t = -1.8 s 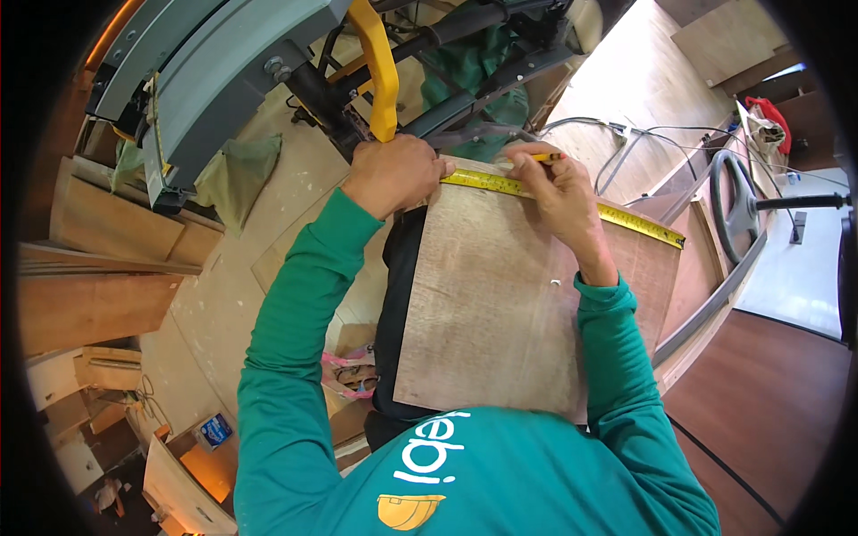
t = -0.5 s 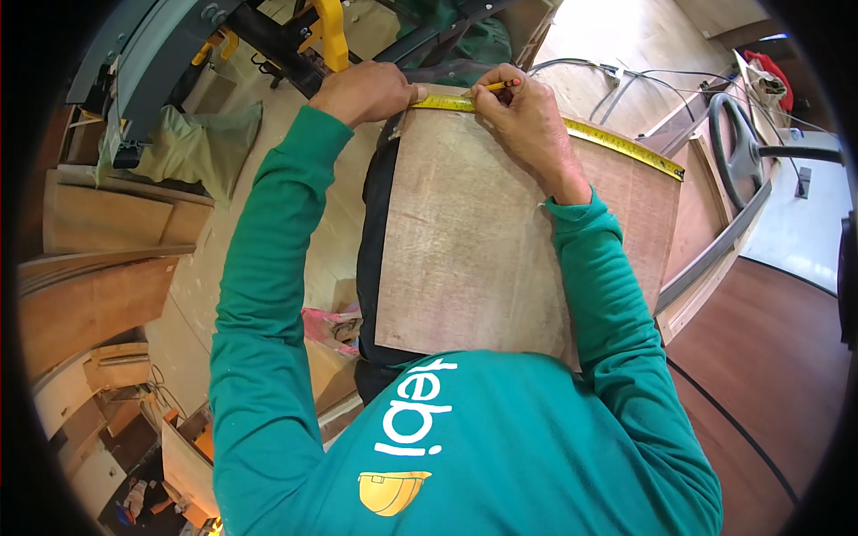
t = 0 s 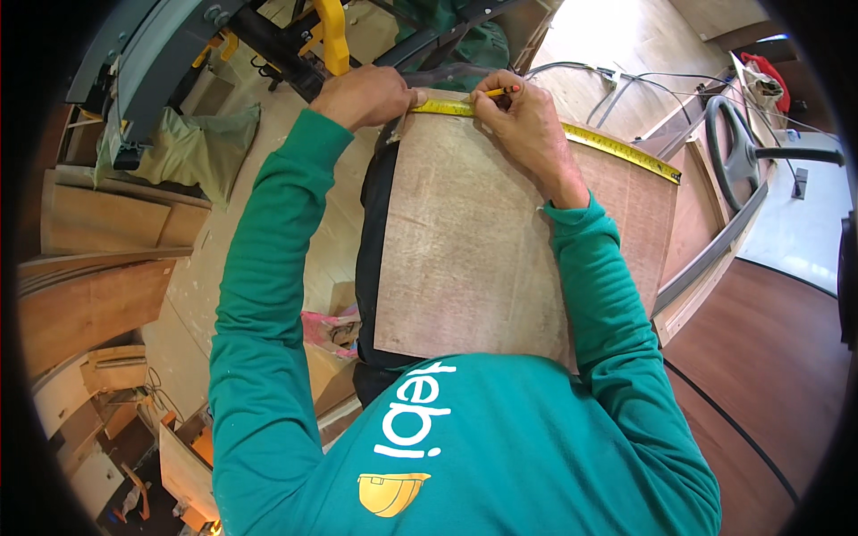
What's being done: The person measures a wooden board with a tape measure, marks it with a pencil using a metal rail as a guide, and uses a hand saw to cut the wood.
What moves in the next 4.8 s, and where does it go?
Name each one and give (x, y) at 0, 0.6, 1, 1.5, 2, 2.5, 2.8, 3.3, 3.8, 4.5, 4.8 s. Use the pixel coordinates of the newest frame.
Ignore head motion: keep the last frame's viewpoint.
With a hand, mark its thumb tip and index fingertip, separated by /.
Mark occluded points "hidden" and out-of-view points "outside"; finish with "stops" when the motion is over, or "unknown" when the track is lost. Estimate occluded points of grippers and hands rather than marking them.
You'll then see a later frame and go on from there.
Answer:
red tape measure with yellow blade: (460, 109) (460, 110) (461, 109) (462, 110) (534, 142) (511, 296) (502, 318) (490, 330) (477, 332) (429, 324) (428, 322)
yellow pencil: (496, 92) (495, 92) (494, 92) (495, 91) (629, 134) (711, 328) (710, 349) (661, 337) (526, 324) (457, 316) (453, 317)
left hand: (425, 93)/(386, 105) (423, 96)/(394, 103) (425, 93)/(385, 102) (423, 93)/(387, 102) (429, 117)/(392, 129) (383, 273)/(356, 282) (385, 298)/(360, 305) (383, 311)/(358, 316) (388, 313)/(357, 322) (389, 310)/(355, 313) (387, 308)/(354, 308)
right hand: (479, 97)/(484, 96) (479, 98)/(480, 97) (479, 96)/(480, 95) (477, 94)/(480, 93) (614, 123)/(607, 120) (709, 315)/(707, 309) (709, 336)/(710, 330) (647, 327)/(648, 322) (507, 330)/(509, 321) (443, 323)/(447, 316) (439, 325)/(444, 316)

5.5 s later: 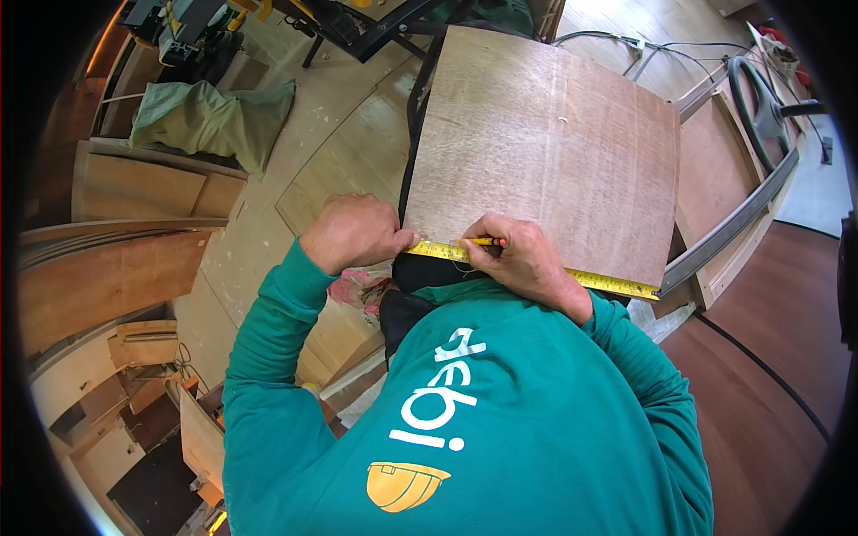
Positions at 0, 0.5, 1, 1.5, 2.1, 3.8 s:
plywood board: (548, 151) (548, 151) (548, 151) (548, 151) (548, 151) outside
red tape measure with yellow blade: (454, 252) (452, 254) (506, 272) (577, 254) hidden (697, 214)
yellow pencil: (479, 241) (479, 246) (593, 216) hidden hidden (799, 358)
left hand: (409, 235)/(377, 240) (412, 237)/(378, 241) (415, 264)/(385, 260) (581, 271)/(560, 251) (710, 225)/(699, 187) unknown
right hand: (466, 248)/(471, 240) (466, 250)/(471, 242) (558, 206)/(551, 201) (630, 284)/(629, 272) (704, 222)/(721, 245) (774, 321)/(809, 309)

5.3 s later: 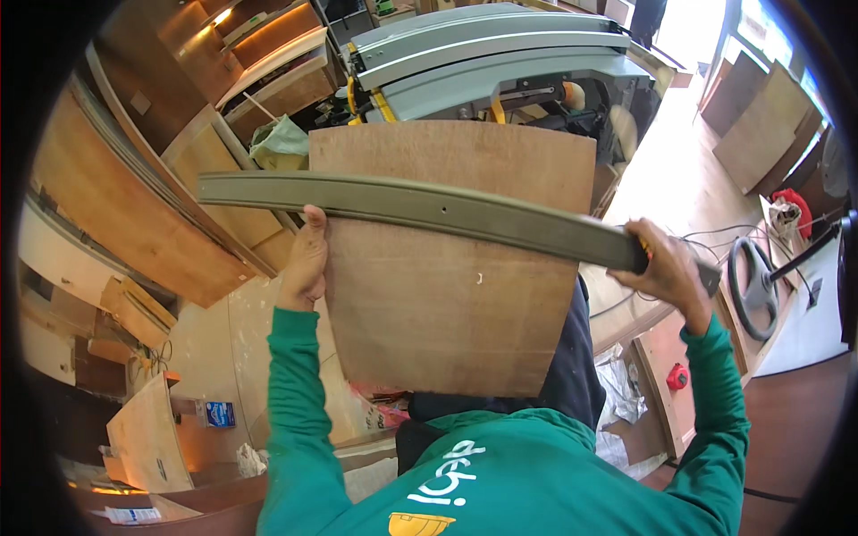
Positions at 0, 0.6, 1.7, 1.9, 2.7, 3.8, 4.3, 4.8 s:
plywood board: (453, 268) (497, 335) (497, 321) (491, 312) (480, 309) (487, 290) stops
yellow pencil: (646, 248) hidden (599, 248) (596, 238) (604, 288) hidden hidden hidden
long gray metal rail: (449, 210) (499, 269) (504, 247) (497, 236) (507, 260) (520, 239) stops
left hand: (313, 200)/(339, 203) (419, 263)/(433, 281) (402, 259)/(404, 259) (392, 251)/(394, 249) (387, 248)/(391, 251) (388, 250)/(394, 255) stops
right hand: (623, 271)/(632, 229) (619, 293)/(612, 263) (599, 286)/(593, 251) (597, 276)/(588, 239) (610, 268)/(596, 275) (581, 249)/(580, 253) stops

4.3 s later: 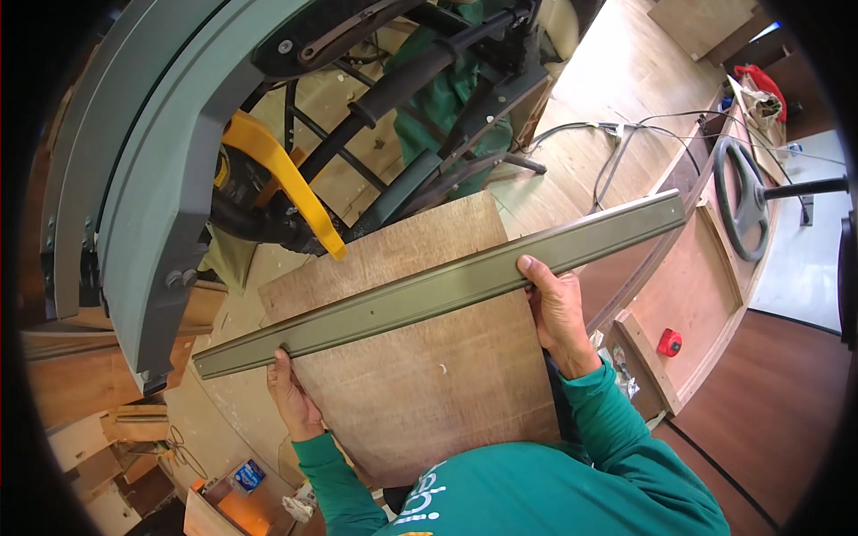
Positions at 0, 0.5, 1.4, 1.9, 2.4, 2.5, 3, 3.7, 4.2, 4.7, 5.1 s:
long gray metal rail: (422, 293) (427, 291) (391, 308) (392, 308) (392, 310) (393, 309) (394, 306) (393, 311) (402, 307) (390, 309) (390, 308)
left hand: (276, 351)/(286, 344) (278, 352)/(285, 344) (290, 351)/(293, 345) (291, 355)/(294, 346) (290, 354)/(294, 344) (290, 353)/(295, 345) (290, 356)/(263, 373) (409, 337)/(372, 311) (363, 347)/(331, 341) (285, 357)/(287, 360) (286, 354)/(286, 360)
right hand: (526, 259)/(522, 256) (525, 259)/(523, 255) (541, 249)/(537, 244) stops

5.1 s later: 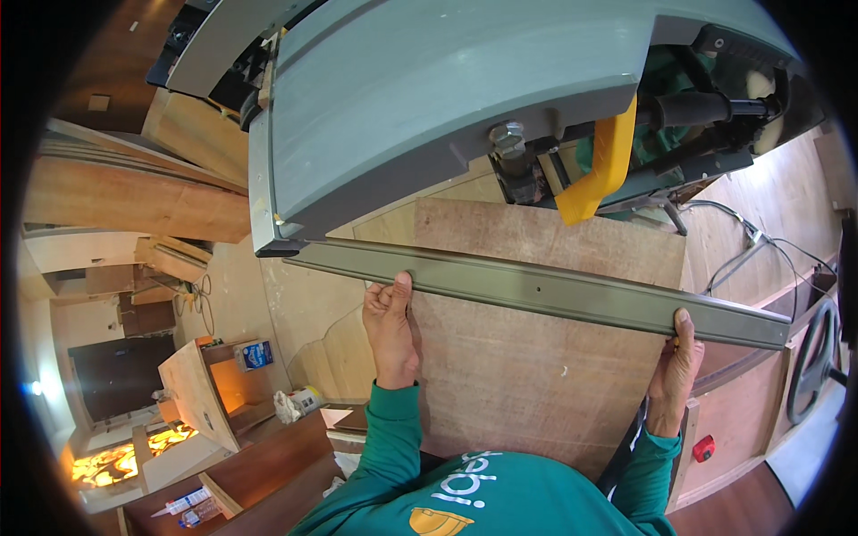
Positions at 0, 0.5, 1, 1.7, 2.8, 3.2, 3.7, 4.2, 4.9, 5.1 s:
yellow pencil: hidden hidden hidden hidden hidden (681, 382) (424, 227) hidden hidden hidden
long gray metal rail: (539, 288) (539, 288) (539, 289) (552, 291) (556, 288) (543, 286) (534, 276) (537, 283) (558, 269) (559, 270)
left hand: (401, 275)/(394, 280) (401, 274)/(391, 281) (400, 277)/(389, 283) (393, 274)/(359, 278) (543, 295)/(465, 267) (563, 295)/(469, 269) (533, 295)/(469, 257) (549, 286)/(465, 254) (551, 276)/(462, 254) (548, 274)/(459, 254)
right hand: (685, 313)/(680, 306) (683, 312)/(679, 306) (683, 311)/(679, 306) (678, 313)/(679, 305) (678, 305)/(681, 300) (686, 396)/(676, 389) (438, 231)/(438, 223) (460, 249)/(462, 237) (703, 272)/(699, 268) (742, 268)/(736, 262)

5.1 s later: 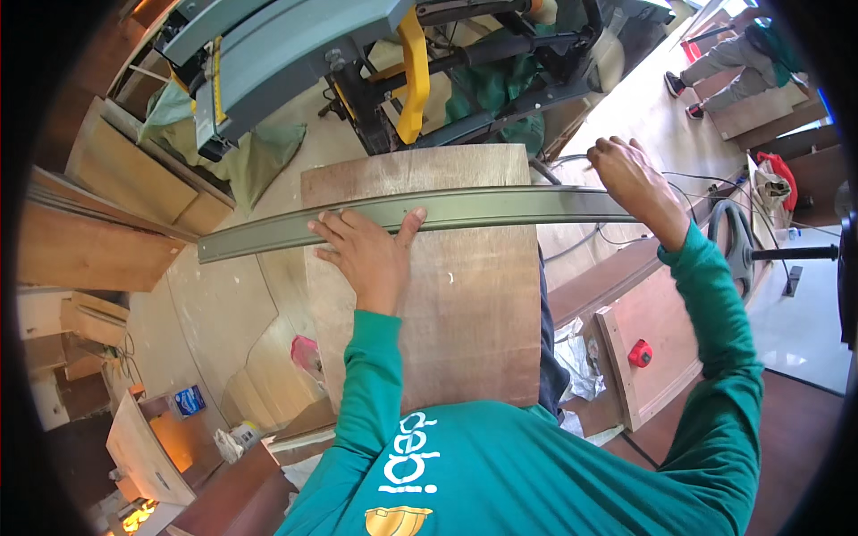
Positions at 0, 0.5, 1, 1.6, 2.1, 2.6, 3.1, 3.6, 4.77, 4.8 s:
yellow pencil: hidden (560, 205) (558, 204) (544, 221) (593, 323) (642, 446) (603, 446) (639, 390) (572, 321) (565, 317)
long gray metal rail: (429, 209) (446, 239) (453, 232) (424, 238) (447, 459) (780, 311) (681, 405) (663, 368) (686, 412) (686, 412)
left hand: (420, 214)/(343, 216) (400, 257)/(352, 220) (340, 266)/(302, 239) (242, 247)/(252, 237) (122, 390)/(113, 307) (713, 462)/(733, 429) (576, 449)/(621, 414) (461, 393)/(489, 345) (473, 215)/(461, 180) (472, 214)/(460, 180)
right hand: (599, 168)/(593, 166) (570, 210)/(572, 209) (570, 212)/(572, 211) (556, 232)/(559, 229) (590, 338)/(595, 329) (631, 453)/(641, 441) (600, 445)/(602, 443) (633, 393)/(639, 393) (572, 328)/(578, 320) (564, 329)/(570, 321)

